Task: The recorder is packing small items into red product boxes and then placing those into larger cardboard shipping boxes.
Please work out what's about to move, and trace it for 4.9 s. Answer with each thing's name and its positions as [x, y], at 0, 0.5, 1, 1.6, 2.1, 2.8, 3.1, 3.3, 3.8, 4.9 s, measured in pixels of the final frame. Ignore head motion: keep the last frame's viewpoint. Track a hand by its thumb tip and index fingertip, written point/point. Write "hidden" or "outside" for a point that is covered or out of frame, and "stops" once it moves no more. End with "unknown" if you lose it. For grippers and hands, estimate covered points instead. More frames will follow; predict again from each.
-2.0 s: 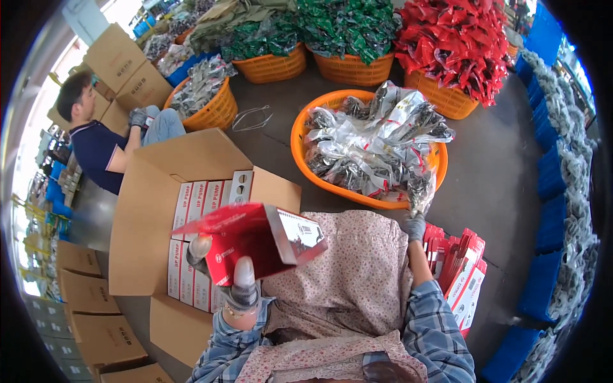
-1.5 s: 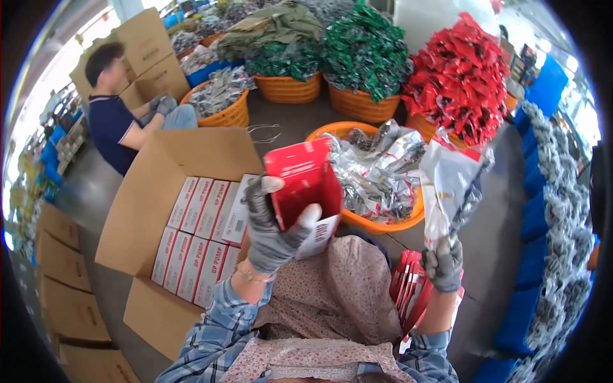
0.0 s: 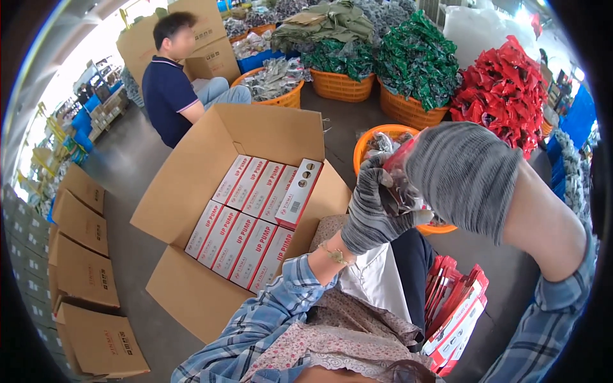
red and white pump box: [397, 187] [378, 177] [382, 189] [385, 195] [382, 194] [330, 193] [251, 174] [262, 189] [277, 187] [277, 186]
red and white pump box: hidden hidden hidden hidden hidden hidden [459, 318] [459, 318] [462, 329] [472, 248]
left hand: [424, 219]/[398, 165] [370, 192]/[360, 152] [376, 203]/[357, 159] [390, 207]/[382, 174] [382, 208]/[367, 185] [342, 202]/[326, 182] [244, 149]/[245, 152] [258, 182]/[251, 184] [278, 205]/[274, 185] [380, 193]/[382, 184]
right hand: [423, 193]/[413, 168] [363, 210]/[362, 197] [418, 153]/[405, 139] [401, 215]/[401, 180] [401, 198]/[395, 180] [372, 218]/[371, 194] [491, 259]/[499, 249] [493, 297]/[497, 299] [479, 323]/[486, 323] [486, 256]/[484, 254]

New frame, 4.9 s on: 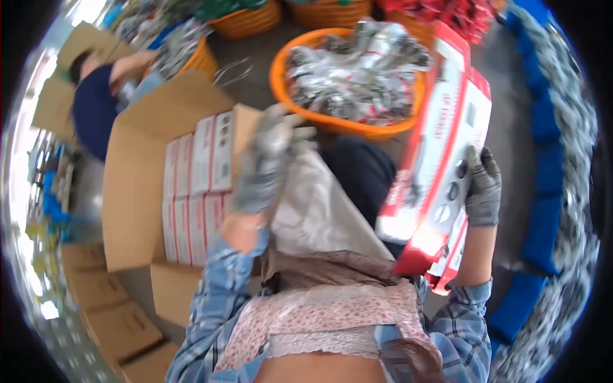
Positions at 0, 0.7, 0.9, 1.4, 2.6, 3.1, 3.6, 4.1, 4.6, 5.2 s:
red and white pump box: [439, 153] [266, 196] [312, 194] [305, 177] [301, 179] [302, 186] [306, 222] [331, 217] [336, 203] [238, 164]
left hand: [278, 121]/[287, 105] [224, 187]/[225, 174] [283, 179]/[287, 165] [278, 167]/[277, 149] [286, 160]/[250, 115] [298, 142]/[288, 100] [302, 179]/[275, 146] [322, 144]/[312, 122] [337, 205]/[326, 161] [204, 164]/[177, 117]
right hand: [469, 152]/[466, 148] [434, 164]/[434, 167] [429, 210]/[431, 207] [343, 191]/[337, 155] [279, 133]/[305, 119] [314, 114]/[320, 96] [328, 152]/[326, 136] [362, 122]/[347, 123] [375, 135]/[362, 117] [284, 157]/[271, 122]

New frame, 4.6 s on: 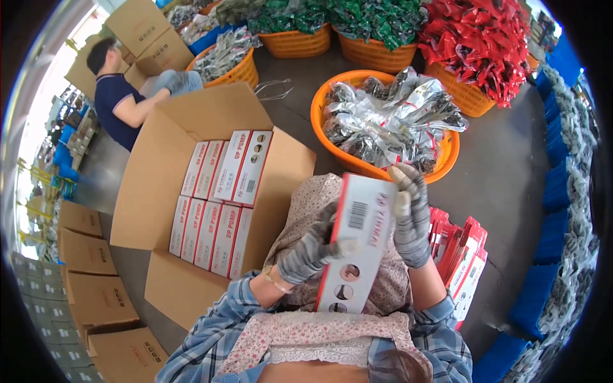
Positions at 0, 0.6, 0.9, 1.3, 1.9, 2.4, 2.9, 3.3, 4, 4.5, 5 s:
red and white pump box: [356, 244] [289, 166] [285, 193] [281, 179] [291, 177] [227, 160] [142, 165] [180, 145] [154, 162] [219, 147] [170, 156]
pump in clear plastic bag: hidden hidden [377, 145] [370, 134] [386, 160] [406, 116] [433, 76] [350, 117] hidden hidden hidden
left hand: [356, 246]/[354, 205] [259, 187]/[237, 134] [228, 209]/[219, 160] [242, 190]/[227, 156] [269, 206]/[249, 168] [274, 190]/[234, 152] [321, 136]/[275, 97] [360, 158]/[317, 106] [325, 154]/[280, 116] [315, 176]/[297, 124] [305, 168]/[294, 141]
right hand: [402, 195]/[395, 176] [319, 194]/[316, 160] [384, 148]/[388, 139] [400, 148]/[400, 147] [379, 167]/[393, 159] [411, 146]/[405, 143] [489, 145]/[489, 142] [471, 142]/[454, 103] [307, 161]/[295, 136] [330, 185]/[335, 147] [324, 153]/[332, 114]

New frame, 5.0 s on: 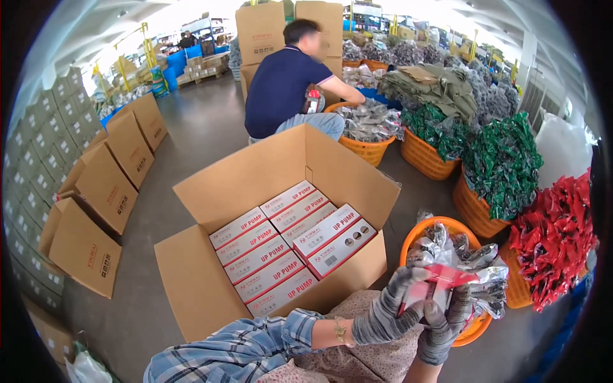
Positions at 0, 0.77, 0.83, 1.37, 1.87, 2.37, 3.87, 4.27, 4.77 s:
red and white pump box: [431, 292] [429, 309] [426, 307] [419, 309] [305, 190] [316, 218] [307, 207] stops
red and white pump box: hidden hidden hidden hidden hidden hidden [407, 343] [423, 363] [419, 348]
left hand: [422, 308]/[432, 288] [416, 332]/[422, 304] [415, 331]/[420, 303] [401, 306]/[411, 282] [302, 180]/[300, 177] [294, 221]/[283, 211] [398, 343]/[412, 316] [417, 367]/[437, 317] [416, 352]/[430, 326]
right hand: [439, 307]/[457, 281] [432, 335]/[437, 315] [434, 332]/[436, 315] [419, 337]/[424, 319] outside outside [437, 333]/[458, 325] [433, 349]/[450, 350] [436, 341]/[463, 323]

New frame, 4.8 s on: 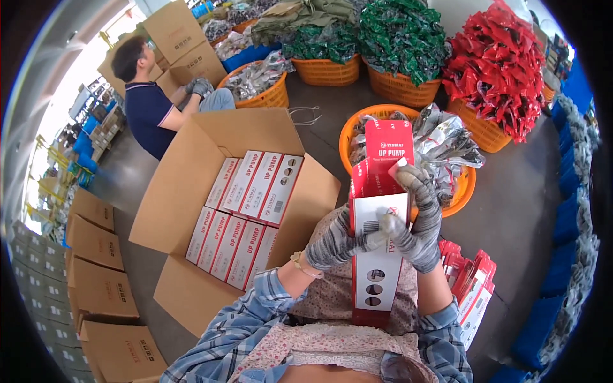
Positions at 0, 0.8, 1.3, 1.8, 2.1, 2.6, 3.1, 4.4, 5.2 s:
red and white pump box: [380, 235] [376, 270] [374, 278] [339, 242] [332, 185] [332, 175] [325, 163] [416, 167] [384, 181]
pump in clear plastic bag: hidden hidden hidden hidden hidden [421, 185] [428, 217] [426, 170] [394, 179]
left hand: [382, 240]/[383, 207] [383, 253]/[370, 223] [377, 244]/[378, 232] [329, 187]/[339, 177] [296, 168]/[309, 139] [280, 178]/[260, 150] [277, 162]/[263, 146] [413, 196]/[386, 152] [408, 199]/[386, 145]
right hand: [387, 218]/[405, 183] [402, 252]/[401, 229] [417, 250]/[401, 243] [366, 246]/[363, 226] [347, 195]/[349, 172] [414, 175]/[418, 177] [433, 210]/[431, 210] [457, 179]/[435, 157] [406, 142]/[399, 130]

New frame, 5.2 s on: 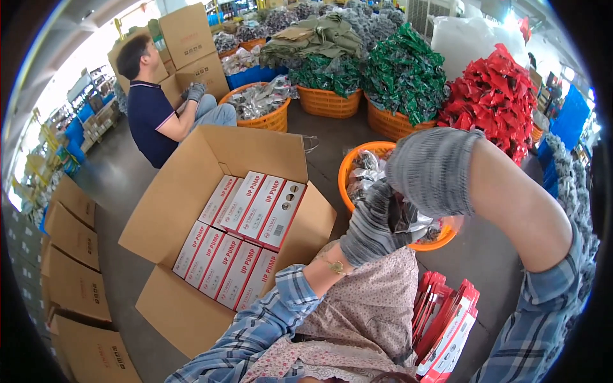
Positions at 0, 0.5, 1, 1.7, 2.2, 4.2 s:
red and white pump box: [397, 213] [381, 219] [373, 197] [366, 197] [352, 186] [203, 187]
pump in clear plastic bag: [414, 211] [385, 204] [371, 192] hidden hidden hidden
red and white pump box: [452, 335] [452, 335] [452, 335] [452, 335] [452, 335] [439, 334]
left hand: [416, 228]/[403, 181] [408, 229]/[390, 186] [361, 201]/[358, 173] [377, 237]/[364, 198] [367, 230]/[360, 212] [210, 207]/[200, 203]
right hand: [427, 181]/[421, 170] [406, 202]/[408, 195] [412, 178]/[405, 161] [386, 240]/[387, 207] [386, 222]/[379, 211] [442, 342]/[442, 345]

